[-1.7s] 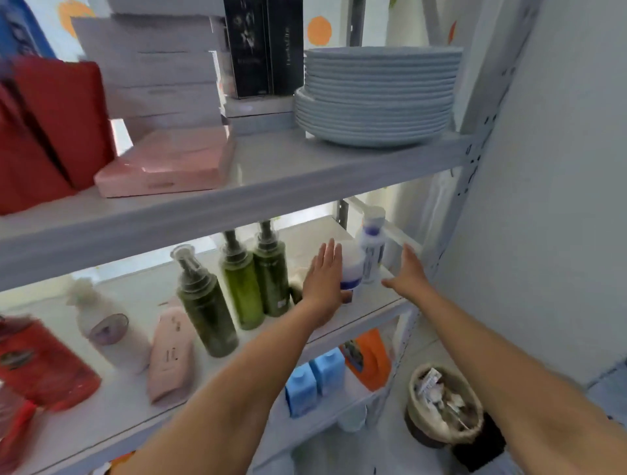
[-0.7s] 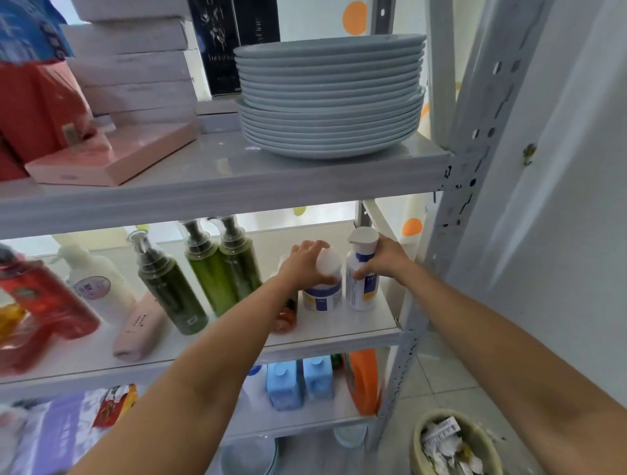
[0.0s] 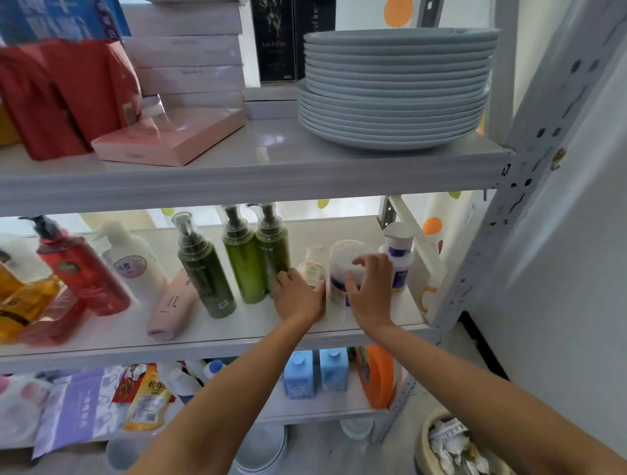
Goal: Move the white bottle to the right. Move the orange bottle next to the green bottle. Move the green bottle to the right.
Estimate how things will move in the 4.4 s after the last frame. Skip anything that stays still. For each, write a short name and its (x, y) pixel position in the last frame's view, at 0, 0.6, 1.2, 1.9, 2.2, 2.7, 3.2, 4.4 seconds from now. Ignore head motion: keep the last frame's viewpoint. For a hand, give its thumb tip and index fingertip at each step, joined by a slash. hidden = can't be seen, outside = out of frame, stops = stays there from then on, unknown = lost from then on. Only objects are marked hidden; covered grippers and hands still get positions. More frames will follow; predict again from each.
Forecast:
left hand: (323, 277)/(293, 271) (317, 293)/(304, 297) (324, 294)/(296, 290) (321, 295)/(301, 287) (321, 302)/(315, 293) (302, 299)/(295, 292) (272, 286)/(268, 279) (277, 285)/(269, 272)
right hand: (349, 272)/(360, 264) (305, 234)/(323, 221) (304, 233)/(310, 216) (295, 234)/(312, 226) (309, 237)/(304, 221) (301, 239)/(307, 223) (263, 211)/(263, 214) (263, 218)/(270, 218)

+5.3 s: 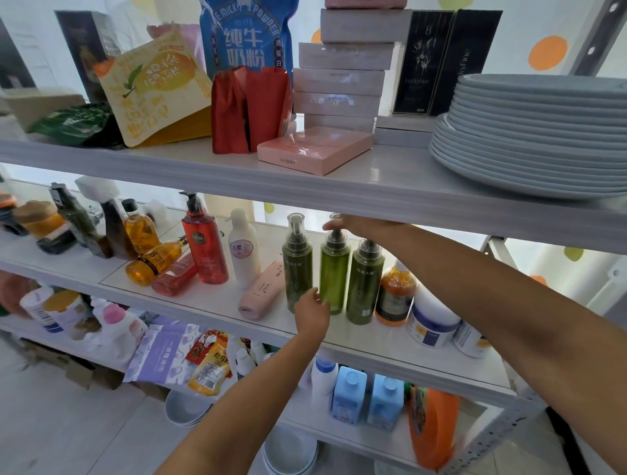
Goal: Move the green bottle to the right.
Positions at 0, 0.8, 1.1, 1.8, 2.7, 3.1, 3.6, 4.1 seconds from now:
left hand: (324, 301)/(314, 287) (332, 300)/(320, 284) (335, 298)/(323, 284) (334, 297)/(316, 279) (303, 302)/(300, 300) (305, 282)/(293, 260) (296, 277)/(292, 262) (266, 291)/(249, 292)
right hand: (321, 224)/(334, 226) (326, 223)/(334, 231) (334, 221)/(342, 230) (328, 230)/(335, 216) (302, 231)/(315, 217) (295, 234)/(289, 209) (294, 233)/(297, 209) (261, 215)/(276, 217)

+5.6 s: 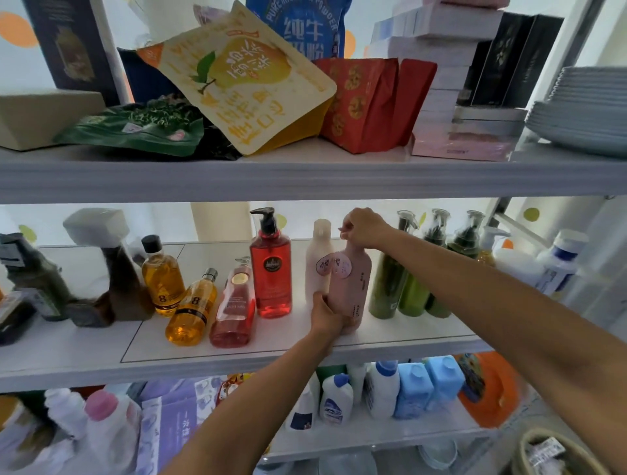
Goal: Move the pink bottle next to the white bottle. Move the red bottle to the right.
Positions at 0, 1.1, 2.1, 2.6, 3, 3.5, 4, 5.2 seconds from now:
cream white bottle with round sticker: (318, 262) (320, 263) (316, 275) (310, 280) (294, 281) stops
red pump bottle: (234, 310) (234, 310) (234, 310) (234, 310) (237, 295) (239, 303) (236, 312) (231, 282)
left hand: (351, 317)/(333, 298) (327, 295)/(308, 280) (330, 290)/(308, 270) (304, 312)/(297, 294) (237, 301)/(208, 298) (250, 318)/(220, 314) (233, 330)/(233, 321) (226, 319)/(220, 300)
right hand: (344, 234)/(347, 235) (336, 246)/(315, 222) (308, 235)/(326, 238) (300, 243)/(321, 237) unknown

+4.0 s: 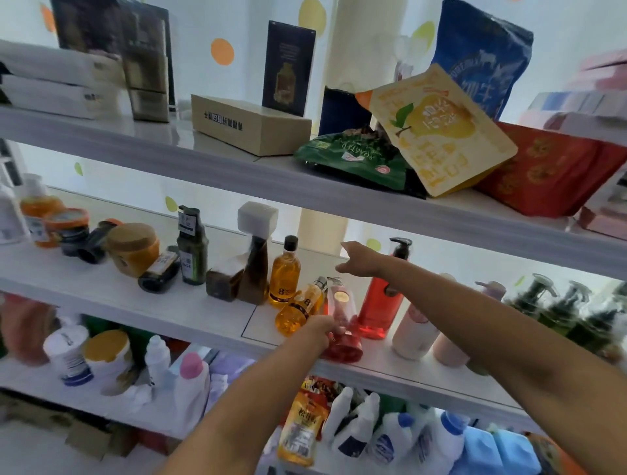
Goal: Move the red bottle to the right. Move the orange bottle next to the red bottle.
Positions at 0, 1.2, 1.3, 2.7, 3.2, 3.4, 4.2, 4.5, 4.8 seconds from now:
red pump bottle: (342, 323) (346, 295) (348, 295) stops
amber bottle with number 8 label: (301, 308) (301, 308) (301, 308) (301, 308) (300, 304) (302, 304) (307, 298) stops
left hand: (342, 339)/(340, 331) (333, 327)/(330, 308) (331, 324)/(330, 307) (342, 309)/(325, 281) (311, 311)/(287, 305) (314, 312)/(291, 305) (306, 313)/(297, 301) (307, 311)/(297, 299) (303, 317)/(292, 299)
right hand: (335, 267)/(345, 241) (348, 243)/(348, 229) (351, 245)/(352, 231) (355, 251)/(360, 227) (301, 273)/(302, 241) (302, 282)/(313, 257) (307, 272)/(317, 255) (311, 265)/(324, 242) (319, 248)/(323, 242)

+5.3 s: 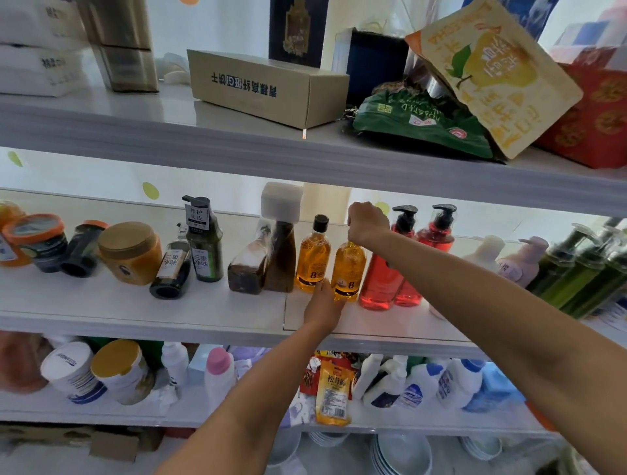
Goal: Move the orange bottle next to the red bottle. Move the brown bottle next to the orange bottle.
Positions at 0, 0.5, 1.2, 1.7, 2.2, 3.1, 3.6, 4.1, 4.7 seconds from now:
left hand: (344, 296)/(330, 278) (321, 286)/(308, 278) (316, 287)/(305, 280) (316, 287)/(303, 275) (304, 276)/(298, 276) (277, 267)/(277, 244) (285, 269)/(281, 245) (287, 262)/(274, 237) (287, 256)/(277, 235)
right hand: (362, 231)/(353, 226) (351, 240)/(355, 227) (328, 243)/(320, 209) (320, 240)/(327, 233) (314, 245)/(322, 220) (278, 220)/(291, 187) (288, 222)/(295, 189) (276, 214)/(297, 179) (264, 221)/(279, 190)

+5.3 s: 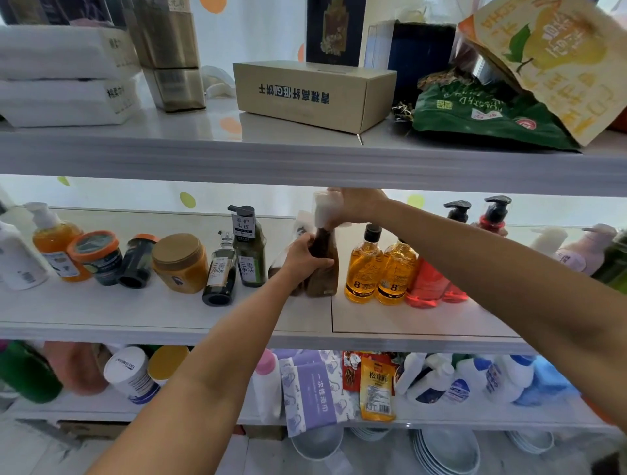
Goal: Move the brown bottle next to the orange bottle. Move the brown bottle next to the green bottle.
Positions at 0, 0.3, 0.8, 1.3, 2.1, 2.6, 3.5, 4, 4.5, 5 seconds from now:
brown bottle with foam-wrapped top: (288, 255) (288, 255) (288, 255) (288, 255) (290, 260) (288, 272) (277, 258) (279, 255) stops
left hand: (333, 261)/(318, 242) (336, 262)/(320, 242) (326, 283)/(325, 251) (326, 275)/(318, 253) (300, 275)/(278, 247) (307, 282)/(276, 248) (298, 281)/(274, 251) (286, 286)/(270, 252) (290, 289)/(271, 272) (292, 281)/(271, 260)
right hand: (324, 226)/(335, 204) (307, 212)/(332, 198) (318, 224)/(314, 194) (319, 234)/(311, 196) (299, 217)/(309, 186) (297, 207)/(316, 187) (278, 216)/(294, 195) (275, 217)/(287, 185) (273, 212)/(277, 188) (280, 222)/(292, 189)

